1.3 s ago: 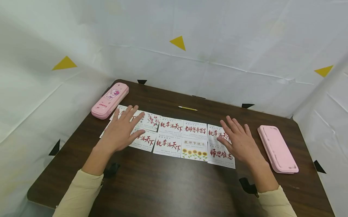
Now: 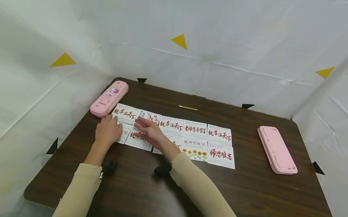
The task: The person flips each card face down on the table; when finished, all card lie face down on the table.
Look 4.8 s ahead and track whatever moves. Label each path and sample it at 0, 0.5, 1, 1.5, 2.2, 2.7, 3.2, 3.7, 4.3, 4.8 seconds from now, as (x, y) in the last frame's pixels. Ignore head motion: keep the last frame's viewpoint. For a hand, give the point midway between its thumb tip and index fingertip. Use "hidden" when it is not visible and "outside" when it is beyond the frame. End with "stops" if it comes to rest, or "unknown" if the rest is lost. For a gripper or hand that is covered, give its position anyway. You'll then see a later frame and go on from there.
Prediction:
left hand: (122, 120) (123, 122) (123, 122) (123, 121) (122, 118) (115, 111) (112, 109) (114, 109) (121, 106) (122, 106)
right hand: (142, 121) (140, 121) (138, 119) (137, 119) (138, 119) (139, 118) (139, 116) (141, 114) (144, 113) (141, 116)

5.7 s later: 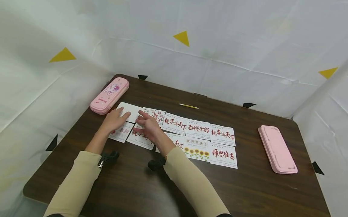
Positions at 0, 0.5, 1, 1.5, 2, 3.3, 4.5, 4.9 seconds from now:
left hand: (129, 109) (124, 114) (133, 114) (146, 112) (145, 111) (147, 111) (143, 105) (142, 104)
right hand: (141, 115) (142, 119) (159, 117) (168, 118) (168, 117) (166, 116) (167, 110) (164, 114)

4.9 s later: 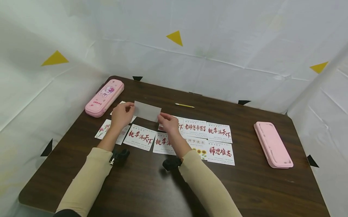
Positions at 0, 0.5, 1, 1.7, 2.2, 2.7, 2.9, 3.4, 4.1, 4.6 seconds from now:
left hand: (137, 105) (136, 109) (137, 112) (139, 113) (140, 113) (143, 112) (153, 114) (166, 118) stops
right hand: (161, 114) (159, 119) (160, 119) (159, 118) (160, 119) (167, 117) (180, 116) (185, 121) stops

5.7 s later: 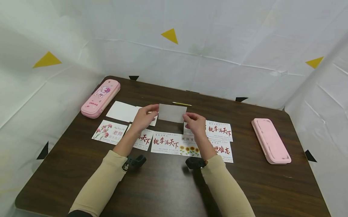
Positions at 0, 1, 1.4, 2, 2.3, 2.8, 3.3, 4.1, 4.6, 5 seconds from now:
white card with red calligraphy: (172, 113) (170, 120) stops
white card with a line of smaller red characters: (188, 130) (188, 130) (188, 130) (188, 130) (196, 126) (196, 127) (196, 126) (200, 117) (196, 121) (195, 123)
left hand: (160, 109) (161, 113) (162, 113) (181, 119) (186, 119) (187, 120) (187, 119) (186, 114) (185, 116) (185, 119)
right hand: (185, 114) (183, 121) (186, 120) (212, 121) (211, 124) (210, 124) (210, 125) (211, 117) (209, 120) (208, 122)

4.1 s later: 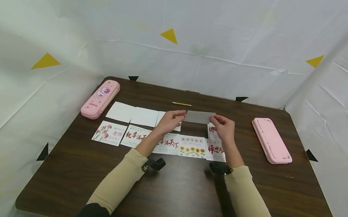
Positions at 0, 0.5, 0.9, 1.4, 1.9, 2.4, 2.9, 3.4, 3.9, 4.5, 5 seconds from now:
white card with a line of smaller red characters: (200, 117) (196, 121) (195, 123) (194, 124) (194, 125) (193, 122) stops
white card with red calligraphy: (213, 131) (213, 131) (213, 131) (213, 131) (213, 131) (213, 131) (222, 131) (221, 131) (221, 131) (225, 124) (225, 125)
left hand: (186, 114) (185, 117) (184, 119) (185, 120) (186, 120) (202, 122) (211, 125) (211, 124) (212, 124) (210, 118) (212, 120)
right hand: (211, 117) (209, 119) (208, 122) (207, 123) (207, 123) (229, 122) (234, 128) (233, 128) (233, 128) (237, 124) (236, 124)

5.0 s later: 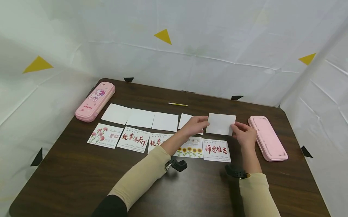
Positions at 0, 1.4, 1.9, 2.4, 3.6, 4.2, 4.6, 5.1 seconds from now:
white card with red calligraphy: (221, 124) (216, 129) stops
left hand: (209, 119) (208, 122) (183, 123) (112, 124) (104, 128) (103, 129) (102, 127) (96, 126)
right hand: (232, 122) (229, 128) (210, 124) (142, 138) (121, 139) (123, 138) (123, 137) (124, 134)

